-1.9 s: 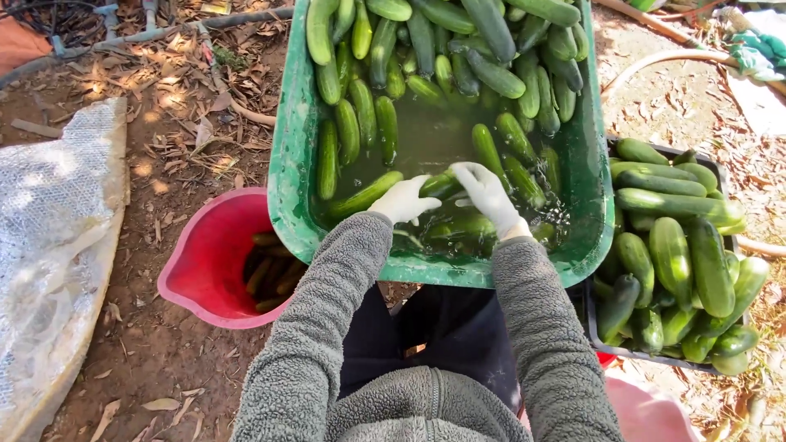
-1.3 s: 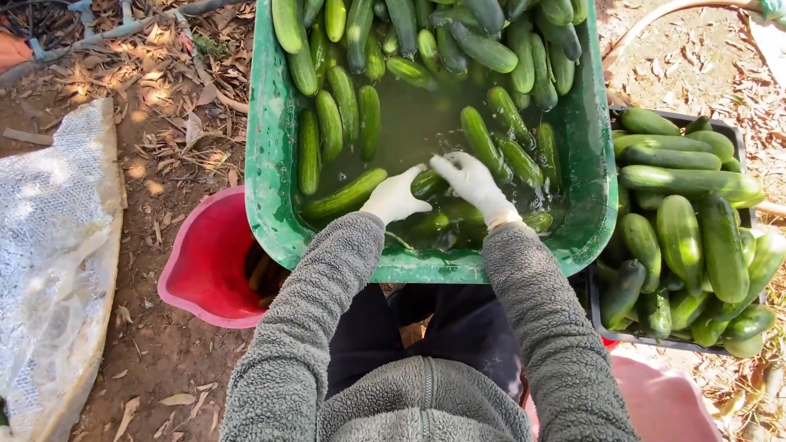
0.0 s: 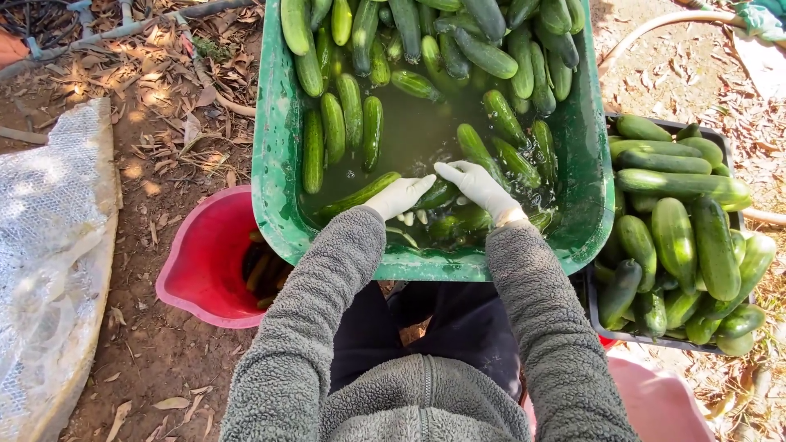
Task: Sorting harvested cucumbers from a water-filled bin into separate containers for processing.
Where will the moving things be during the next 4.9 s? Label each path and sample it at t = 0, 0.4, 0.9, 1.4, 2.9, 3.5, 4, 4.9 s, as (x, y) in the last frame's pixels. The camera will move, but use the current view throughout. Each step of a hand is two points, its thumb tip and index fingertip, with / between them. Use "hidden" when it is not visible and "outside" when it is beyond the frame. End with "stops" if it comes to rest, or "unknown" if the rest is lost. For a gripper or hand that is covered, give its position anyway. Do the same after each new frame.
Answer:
short plump green cucumber: (438, 193) (441, 181) (441, 176) (434, 175) (323, 122) (253, 242) hidden hidden
long green cucumber: (461, 222) (461, 222) (461, 222) (461, 222) (461, 222) (441, 216) (455, 209) (471, 172)
left hand: (434, 178)/(433, 188) (440, 194)/(425, 183) (438, 203)/(428, 175) (418, 158)/(423, 192) (321, 159)/(297, 116) (256, 260)/(247, 246) (302, 248)/(297, 235) (190, 197)/(173, 176)
right hand: (434, 165)/(444, 171) (455, 153)/(454, 164) (466, 150)/(460, 166) (439, 164)/(448, 153) (432, 187)/(439, 169) (450, 229)/(441, 202) (456, 227)/(457, 211) (475, 154)/(493, 155)

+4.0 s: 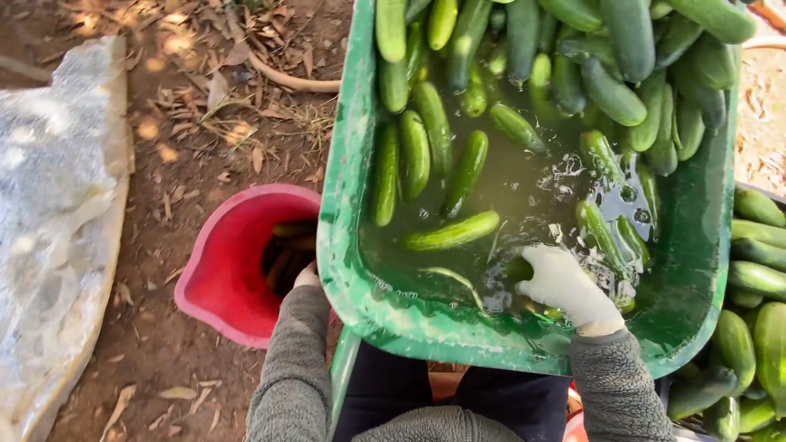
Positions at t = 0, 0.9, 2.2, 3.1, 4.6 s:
long green cucumber: (523, 269) (559, 242) (513, 256) (516, 247) (526, 259)
left hand: (328, 253)/(323, 236) (240, 245)/(225, 225) (520, 284)/(505, 236) (486, 217)/(488, 239) (505, 288)/(488, 245)
right hand: (519, 286)/(520, 264) (569, 222)/(581, 218) (544, 203)/(537, 212) (527, 243)/(540, 215) (571, 221)/(554, 220)

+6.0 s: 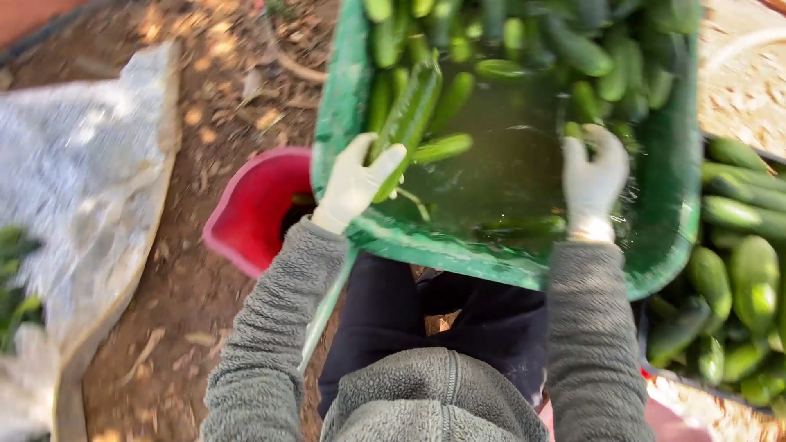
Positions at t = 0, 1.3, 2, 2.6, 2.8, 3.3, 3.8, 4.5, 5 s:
slim green cucumber: (577, 139) (565, 137) (494, 178) (494, 186) (493, 185) (502, 187) (495, 184) (490, 168) (490, 183)
left hand: (413, 150)/(397, 143) (339, 237)/(327, 233) (284, 134)/(273, 104) (474, 199)/(476, 167) (487, 192)/(476, 175) (501, 184)/(482, 178) (475, 159)/(469, 194) (477, 148)/(474, 171) (484, 162)/(475, 186)
right hand: (571, 141)/(587, 128) (547, 174)/(572, 166) (510, 200)/(507, 170) (495, 178)/(502, 164) (514, 169)/(527, 162) (520, 152)/(526, 164) (507, 157)/(531, 146) (503, 158)/(530, 122) (493, 190)/(494, 164)

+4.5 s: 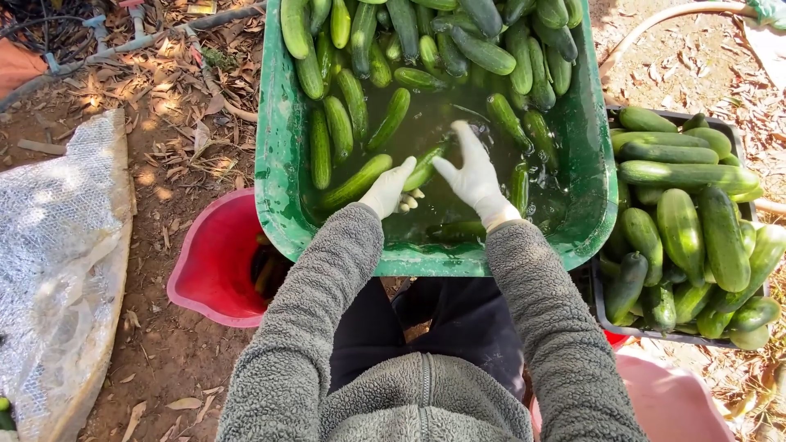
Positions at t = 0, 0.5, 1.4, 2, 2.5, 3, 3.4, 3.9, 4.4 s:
slim green cucumber: (422, 169) (428, 183) (436, 185) (424, 192) (423, 193) (429, 184) (427, 189) (429, 165) (139, 197)
left hand: (414, 154)/(417, 176) (422, 165)/(420, 189) (433, 200)/(424, 185) (416, 169)/(402, 215) (426, 173)/(408, 204) (426, 173)/(407, 195) (430, 215)/(417, 185) (411, 189)/(420, 148) (171, 203)/(136, 199)
right hand: (437, 159)/(453, 121) (441, 191)/(437, 166) (447, 160)/(455, 171) (424, 214)/(440, 183) (427, 210)/(434, 188) (453, 190)/(452, 181) (454, 192)/(443, 182) (446, 175)/(454, 128) (436, 216)/(433, 195)

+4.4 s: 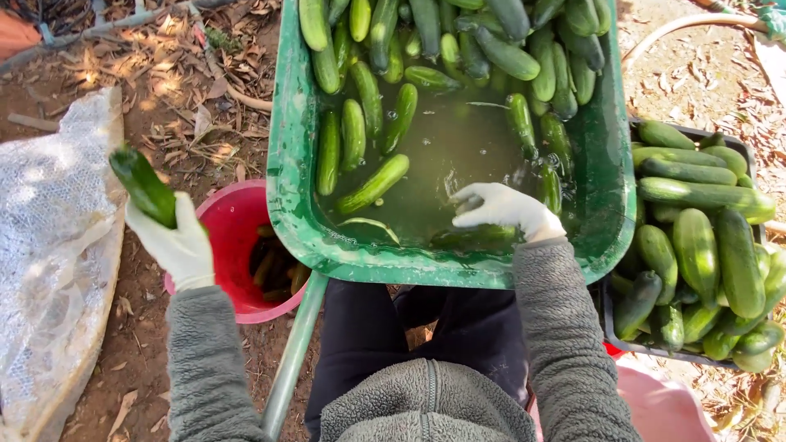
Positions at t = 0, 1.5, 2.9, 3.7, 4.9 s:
dark green cucumber: (474, 236) (463, 170) (458, 194) (459, 186) (456, 186)
left hand: (179, 196)/(141, 189) (278, 264)/(282, 267) (444, 183)/(439, 209) (450, 202)/(449, 179) (457, 207)/(441, 192)
right hand: (453, 223)/(449, 200) (459, 201)/(475, 171) (452, 174)/(477, 169) (453, 164)/(479, 162) (463, 168)/(462, 167)

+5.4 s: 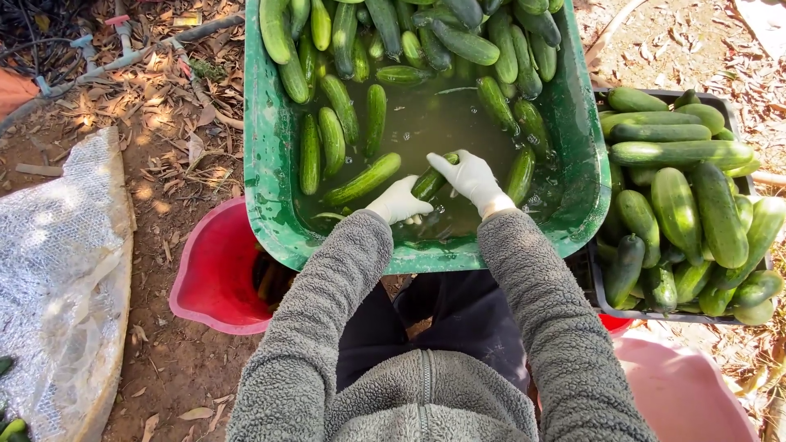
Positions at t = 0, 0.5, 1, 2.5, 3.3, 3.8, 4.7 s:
left hand: (431, 211)/(422, 181) (426, 201)/(414, 177) (436, 207)/(426, 190) (435, 198)/(427, 179) (433, 192)/(424, 162) (415, 203)/(427, 172) (437, 212)/(421, 186)
right hand: (424, 159)/(445, 163) (460, 141)/(464, 147) (414, 180)/(464, 119) (419, 173)/(448, 149) (426, 158)/(449, 147) (438, 161)/(458, 170) (457, 144)/(444, 155)

